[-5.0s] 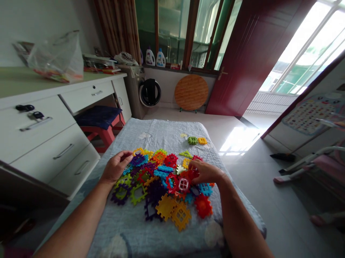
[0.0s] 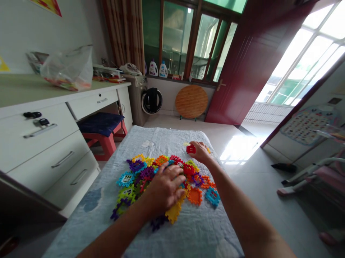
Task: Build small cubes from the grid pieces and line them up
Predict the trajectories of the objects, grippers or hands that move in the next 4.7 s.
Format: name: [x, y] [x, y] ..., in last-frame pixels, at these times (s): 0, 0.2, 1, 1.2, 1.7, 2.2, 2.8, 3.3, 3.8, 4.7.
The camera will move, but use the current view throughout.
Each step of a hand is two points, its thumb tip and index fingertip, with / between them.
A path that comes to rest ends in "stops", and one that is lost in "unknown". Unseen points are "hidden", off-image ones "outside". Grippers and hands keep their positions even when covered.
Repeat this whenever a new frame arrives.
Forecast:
red grid piece: [191, 149] [186, 150] stops
red grid piece: hidden hidden hidden hidden [178, 163] [178, 163] [178, 163] [178, 163] [184, 158] [177, 161]
left hand: [184, 191]/[187, 179] [154, 162]/[154, 157] [144, 160]/[144, 160] [142, 158]/[141, 157] [139, 157]/[138, 157] [141, 160]/[140, 158] [144, 163]/[143, 162] stops
right hand: [190, 154]/[190, 145] [185, 155]/[184, 145] [185, 156]/[181, 146] [185, 155]/[181, 146] [190, 142]/[189, 133] [186, 154]/[181, 143] [178, 161]/[173, 156] [182, 164]/[179, 157] [186, 155]/[184, 152] [179, 166]/[176, 156]

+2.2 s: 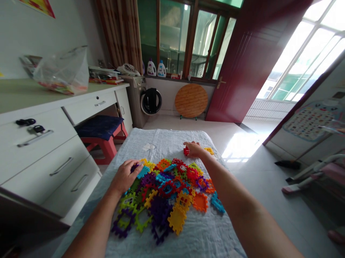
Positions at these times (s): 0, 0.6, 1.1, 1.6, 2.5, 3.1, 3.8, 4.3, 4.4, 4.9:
red grid piece: [182, 168] [182, 168] [182, 168] [188, 161] [180, 164] [180, 165] [190, 147] [187, 151] [186, 150] [189, 151]
right hand: [189, 156]/[183, 145] [181, 165]/[176, 159] [186, 167]/[182, 161] [189, 159]/[187, 155] [182, 170]/[178, 159] [184, 171]/[178, 156] [191, 152]/[189, 139] [189, 156]/[184, 143] [189, 156]/[183, 144] [194, 151]/[193, 138]

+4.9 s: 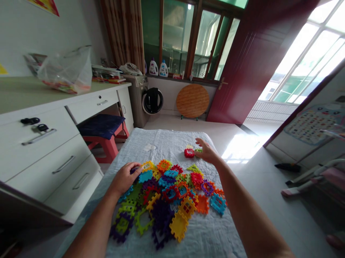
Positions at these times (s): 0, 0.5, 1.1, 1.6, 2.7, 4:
orange grid piece: hidden hidden [196, 178] hidden [199, 176] [204, 166]
red grid piece: [196, 179] [196, 179] [198, 176] [199, 173] [196, 169] [196, 169]
left hand: [142, 167]/[141, 166] [133, 166]/[133, 164] [134, 167]/[133, 166] [136, 168]/[134, 166] [138, 171]/[137, 167] [138, 171]/[137, 167]
right hand: [195, 153]/[194, 140] [209, 167]/[204, 165] [209, 167]/[204, 164] [196, 180]/[194, 169] [200, 187]/[198, 173] [206, 165]/[205, 162]

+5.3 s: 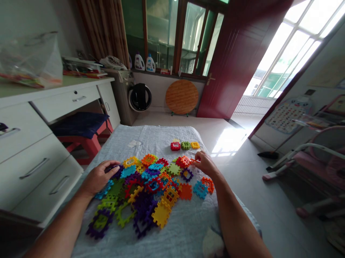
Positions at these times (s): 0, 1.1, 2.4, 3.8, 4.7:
orange grid piece: [185, 161] [185, 160] [169, 145] [162, 148] [163, 147]
right hand: [195, 162]/[197, 161] [183, 163]/[185, 156] [169, 150]/[166, 137] [163, 152]/[158, 141] [165, 148]/[163, 137]

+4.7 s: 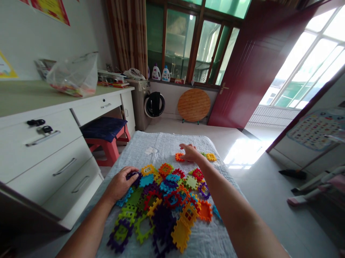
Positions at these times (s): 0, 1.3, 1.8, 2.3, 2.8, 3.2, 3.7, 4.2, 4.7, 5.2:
orange grid piece: [165, 169] [165, 169] [165, 169] [165, 169] [171, 162] [177, 161] [183, 159] [178, 156] stops
right hand: [182, 158]/[179, 146] [180, 161]/[176, 150] [189, 155]/[188, 144] [172, 174]/[170, 169] [177, 164]/[173, 165] [190, 168]/[188, 165] [184, 164]/[183, 157] [180, 160]/[178, 152] [194, 176]/[191, 171] [191, 190]/[189, 182]

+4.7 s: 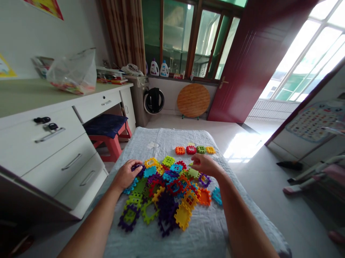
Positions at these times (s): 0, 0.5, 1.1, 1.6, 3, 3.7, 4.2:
right hand: [194, 167]/[191, 162] [191, 179]/[190, 173] [203, 158]/[202, 158] [199, 168]/[199, 162] [190, 172]/[191, 166] [198, 179]/[190, 167] [198, 180]/[187, 169]

